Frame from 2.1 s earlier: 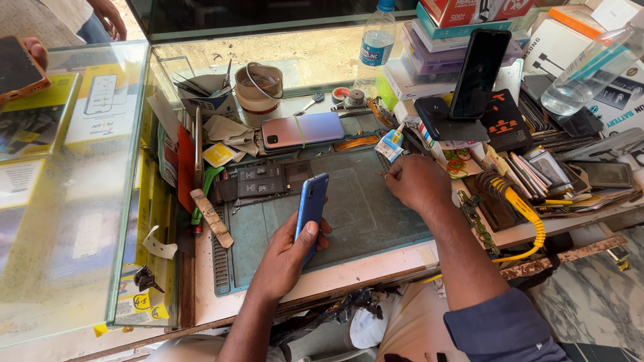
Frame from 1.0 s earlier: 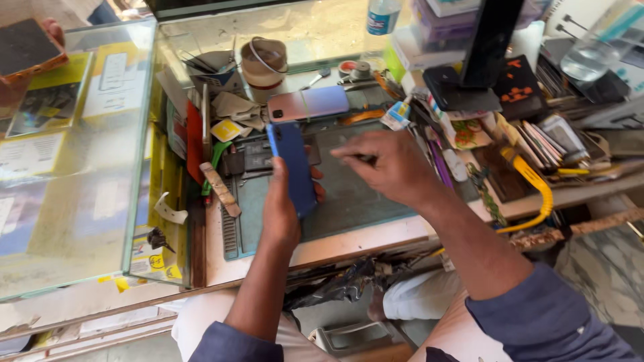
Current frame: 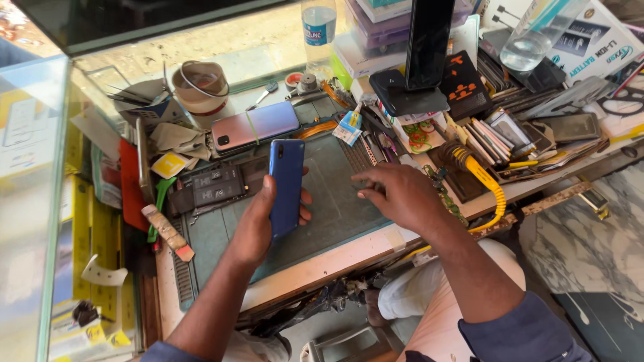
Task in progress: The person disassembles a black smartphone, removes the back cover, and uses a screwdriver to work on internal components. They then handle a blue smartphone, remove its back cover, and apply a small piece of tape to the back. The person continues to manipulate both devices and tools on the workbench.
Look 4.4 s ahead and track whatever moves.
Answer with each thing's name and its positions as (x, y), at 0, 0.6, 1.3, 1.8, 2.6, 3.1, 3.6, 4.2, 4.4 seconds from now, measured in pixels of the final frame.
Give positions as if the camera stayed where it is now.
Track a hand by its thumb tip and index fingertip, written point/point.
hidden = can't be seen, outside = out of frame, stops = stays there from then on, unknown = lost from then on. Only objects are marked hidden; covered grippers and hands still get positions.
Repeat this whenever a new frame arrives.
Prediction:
blue smartphone: (287, 186) (291, 199) (285, 202) (280, 199) (276, 202) (284, 207) (289, 217) (298, 212) (295, 207)
left hand: (265, 178)/(304, 173) (269, 186)/(311, 179) (266, 187)/(306, 182) (256, 185)/(298, 178) (273, 190)/(287, 193) (287, 202)/(290, 195) (297, 214)/(283, 189) (290, 215)/(289, 187) (289, 213)/(284, 185)
right hand: (362, 195)/(358, 179) (366, 186)/(364, 173) (389, 185)/(388, 174) (372, 206)/(375, 198) (342, 211)/(344, 209) (332, 218)/(336, 215) (342, 211)/(344, 207) (395, 204)/(399, 198) (391, 250)/(403, 233)

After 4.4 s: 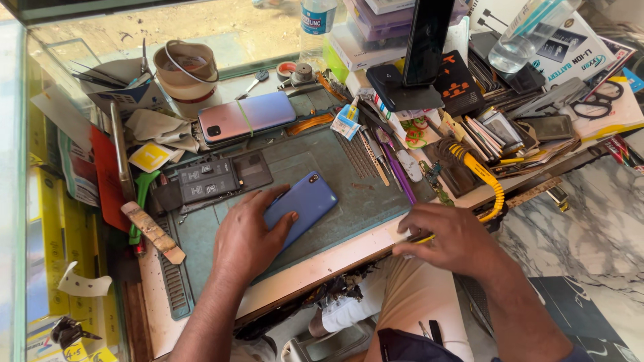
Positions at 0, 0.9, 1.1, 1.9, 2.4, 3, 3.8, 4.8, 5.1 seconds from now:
blue smartphone: (299, 209) (304, 209) (305, 209) (291, 212) (286, 217) (291, 213) (290, 210) (295, 208) (297, 208)
small piece of beige tape: (395, 234) (396, 229) (397, 228) (326, 200) (301, 208) stops
left hand: (294, 215)/(286, 185) (303, 236)/(291, 188) (304, 237)/(293, 187) (276, 212)/(275, 195) (273, 220)/(270, 200) (286, 226)/(284, 204) (285, 226)/(291, 214) (293, 232)/(290, 213) (290, 230)/(284, 217)
right hand: (398, 250)/(409, 231) (413, 244)/(407, 238) (415, 234)/(411, 227) (339, 205)/(339, 200) (316, 213)/(311, 207) (315, 223)/(308, 213) (314, 231)/(310, 214) (313, 229)/(316, 212) (315, 229)/(310, 201)

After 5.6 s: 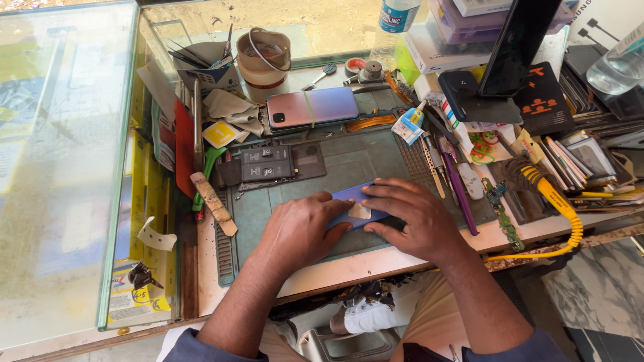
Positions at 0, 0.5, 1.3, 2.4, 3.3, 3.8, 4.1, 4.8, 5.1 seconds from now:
grey marker pen with blue tip: hidden hidden hidden hidden (231, 142) (372, 194) (452, 224) (442, 219) (445, 221)
left hand: (348, 227)/(348, 206) (349, 230)/(349, 207) (357, 244)/(345, 206) (245, 188)/(214, 173) (211, 165)/(198, 123) (414, 268)/(432, 219) (408, 245)/(419, 195) (417, 243)/(399, 248) (421, 245)/(403, 248)
right hand: (369, 231)/(366, 203) (368, 230)/(365, 210) (375, 230)/(369, 211) (373, 227)/(379, 214) (376, 231)/(381, 215) (392, 232)/(397, 215) (413, 235)/(417, 222) (417, 230)/(416, 228) (420, 230)/(418, 226)

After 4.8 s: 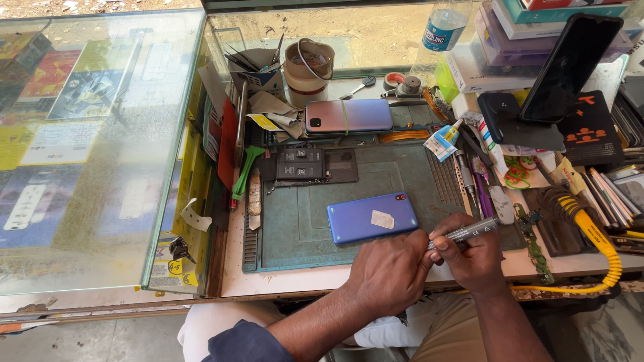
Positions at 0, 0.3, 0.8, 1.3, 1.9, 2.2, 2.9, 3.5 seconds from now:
blue smartphone: (372, 217) (372, 217) (372, 217) (380, 214) (386, 226) (420, 204) (398, 226) (393, 225)
small piece of beige tape: (382, 219) (382, 219) (382, 219) (382, 219) (397, 233) (424, 216) (390, 233) (390, 230)
grey marker pen with blue tip: (464, 233) (467, 235) (474, 232) (477, 218) (431, 224) (476, 216) (464, 231) (460, 221)
left hand: (436, 252)/(417, 255) (439, 254)/(421, 256) (441, 259)/(420, 221) (358, 249)/(344, 202) (354, 244)/(365, 196) (382, 210)/(362, 193) (390, 206)/(376, 216) (382, 211)/(371, 221)
right hand: (438, 241)/(437, 240) (441, 242)/(440, 239) (466, 234)/(456, 230) (448, 213)/(454, 200) (406, 229)/(408, 202) (439, 218)/(455, 191) (438, 217)/(443, 206) (426, 230)/(425, 218)

